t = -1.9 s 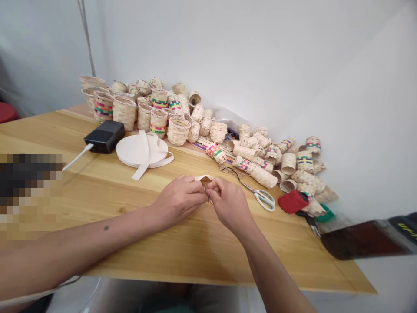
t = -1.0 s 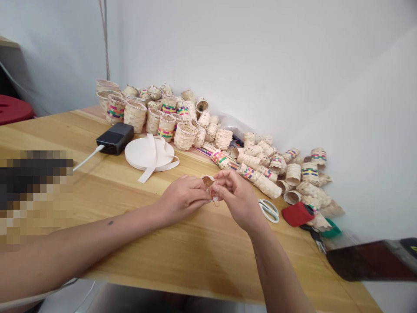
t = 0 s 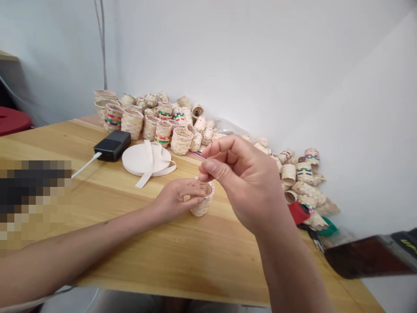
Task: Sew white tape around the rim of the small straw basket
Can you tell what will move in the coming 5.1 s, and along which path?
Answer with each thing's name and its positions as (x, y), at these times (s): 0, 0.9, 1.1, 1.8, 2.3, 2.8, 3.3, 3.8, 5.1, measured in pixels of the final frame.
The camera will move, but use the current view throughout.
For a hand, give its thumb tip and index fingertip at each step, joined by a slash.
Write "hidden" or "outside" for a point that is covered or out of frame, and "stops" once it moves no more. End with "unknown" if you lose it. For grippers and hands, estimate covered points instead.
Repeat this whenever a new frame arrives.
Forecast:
left hand: (205, 199)/(208, 205) (202, 196)/(209, 180) (201, 198)/(207, 195) (205, 200)/(199, 207) (206, 202)/(203, 210) (208, 197)/(208, 201) (212, 206)/(209, 209) (208, 203)/(213, 202) (209, 200)/(215, 201)
right hand: (207, 162)/(205, 159) (220, 200)/(214, 202) (222, 197)/(216, 201) (217, 209)/(212, 207) (217, 208)/(213, 209) (217, 205)/(214, 206) stops

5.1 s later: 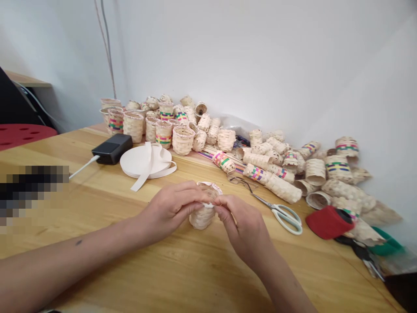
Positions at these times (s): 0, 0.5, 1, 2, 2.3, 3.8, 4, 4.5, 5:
small straw basket with white tape rim: (204, 207) (204, 205) (201, 205) (198, 190) (200, 194) (199, 190) (200, 191) (197, 188) (197, 196)
needle with red thread: hidden (220, 199) (213, 204) (209, 205) (208, 209) (211, 204) (212, 205) (208, 206) (206, 210)
left hand: (204, 203)/(212, 204) (205, 201)/(208, 206) (204, 198)/(208, 199) (199, 200)/(202, 203) (201, 203)/(204, 208) (201, 202)/(204, 204) (201, 204)/(204, 206) (198, 199)/(202, 202) (204, 217)/(203, 218)
right hand: (218, 207)/(212, 209) (224, 201)/(219, 202) (219, 205)/(210, 205) (216, 209)/(208, 213) (212, 209)/(207, 217) (219, 201)/(216, 190) (215, 203)/(213, 203) (218, 209)/(213, 210) (211, 212)/(205, 214)

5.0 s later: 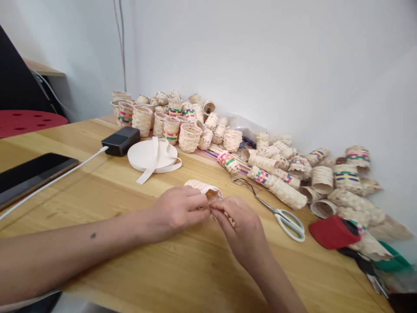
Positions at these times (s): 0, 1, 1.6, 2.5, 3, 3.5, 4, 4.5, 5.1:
small straw basket with white tape rim: (202, 194) (207, 196) (206, 197) (204, 194) (197, 189) (192, 205) (195, 204) (194, 205) (201, 193)
needle with red thread: (210, 209) (216, 208) (214, 211) (214, 195) (159, 241) (191, 218) (210, 205) (208, 203) (209, 211)
left hand: (208, 216)/(206, 216) (215, 219)/(208, 221) (215, 220)/(210, 221) (209, 208)/(211, 212) (201, 191)/(204, 198) (202, 196)/(205, 201) (202, 194)/(207, 198) (202, 196)/(205, 202) (203, 205)/(204, 210)
right hand: (214, 211)/(209, 212) (221, 204)/(217, 213) (219, 209)/(218, 216) (227, 186)/(226, 186) (172, 247)/(147, 248) unknown

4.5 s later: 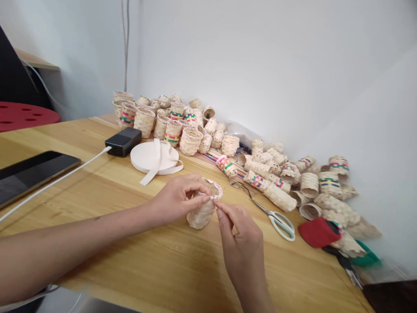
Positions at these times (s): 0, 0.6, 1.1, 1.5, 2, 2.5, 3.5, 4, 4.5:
small straw basket with white tape rim: (203, 205) (209, 195) (210, 194) (212, 197) (213, 200) (212, 198) (204, 201) stops
needle with red thread: (214, 203) (215, 211) (216, 214) (219, 217) (218, 214) (217, 206) stops
left hand: (210, 197)/(212, 203) (211, 205)/(210, 210) (213, 206)/(210, 213) (214, 213)/(213, 214) (217, 219)/(214, 220) (215, 211)/(215, 217) (209, 197)/(213, 202) stops
right hand: (221, 212)/(212, 204) (221, 217)/(212, 217) (221, 215)/(217, 211) (226, 210)/(222, 203) (222, 211)/(217, 217) (221, 199)/(222, 198) (221, 213)/(215, 215) stops

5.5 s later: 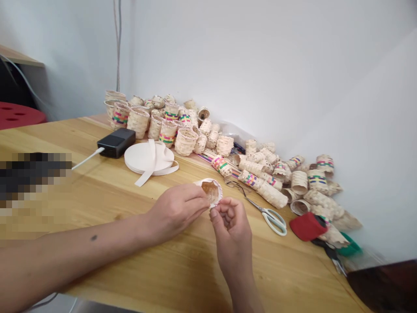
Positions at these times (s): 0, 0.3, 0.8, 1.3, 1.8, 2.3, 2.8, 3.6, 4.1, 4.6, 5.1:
small straw basket with white tape rim: (208, 192) (205, 191) (205, 196) (207, 194) (203, 204) (203, 205) (203, 205) (208, 200) (212, 200) stops
needle with red thread: (211, 211) (212, 209) (213, 208) (231, 211) (218, 209) (215, 208) (215, 209) (217, 214) (215, 217) (217, 212) (219, 208)
left hand: (210, 206)/(207, 211) (209, 213)/(209, 213) (211, 214)/(208, 217) (208, 205)/(209, 211) (207, 200)/(214, 204) (207, 201)/(210, 206) (206, 201)/(208, 207) (210, 207)/(210, 212) (211, 217)/(212, 222) (210, 215)/(214, 222) (211, 214)/(217, 217)
right hand: (216, 208)/(218, 203) (219, 204)/(214, 205) (220, 203)/(215, 208) (243, 204)/(246, 208) (224, 213)/(218, 218) (219, 213)/(213, 215) (219, 215)/(212, 216) (216, 216)/(216, 213) (219, 212)/(213, 216) (222, 206)/(219, 214) (225, 199)/(221, 206)

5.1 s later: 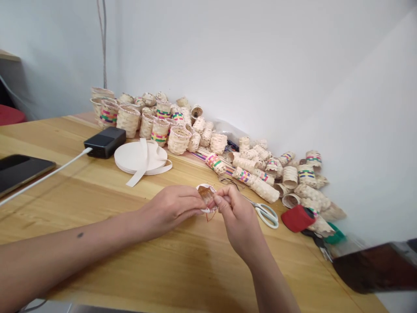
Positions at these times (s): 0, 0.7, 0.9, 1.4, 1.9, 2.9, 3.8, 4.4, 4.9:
small straw basket with white tape rim: (205, 197) (202, 196) (203, 197) (198, 197) (200, 199) (197, 198) (200, 193) (204, 197) (205, 198)
needle with red thread: (212, 204) (210, 199) (213, 192) (222, 200) (212, 212) (208, 205) (209, 209) (211, 213) (208, 214)
left hand: (203, 211)/(210, 213) (203, 208)/(207, 212) (203, 209)/(208, 213) (201, 202)/(204, 205) (200, 201)/(198, 205) (197, 197)/(198, 203) (200, 202)/(199, 209) (201, 210)/(202, 215) (201, 212)/(211, 215)
right hand: (218, 195)/(214, 202) (211, 194)/(210, 193) (216, 186)/(218, 185) (230, 187)/(231, 188) (218, 215)/(212, 217) (214, 212)/(206, 215) (212, 213)/(211, 203) (217, 212)/(213, 207) (211, 217)/(206, 214)

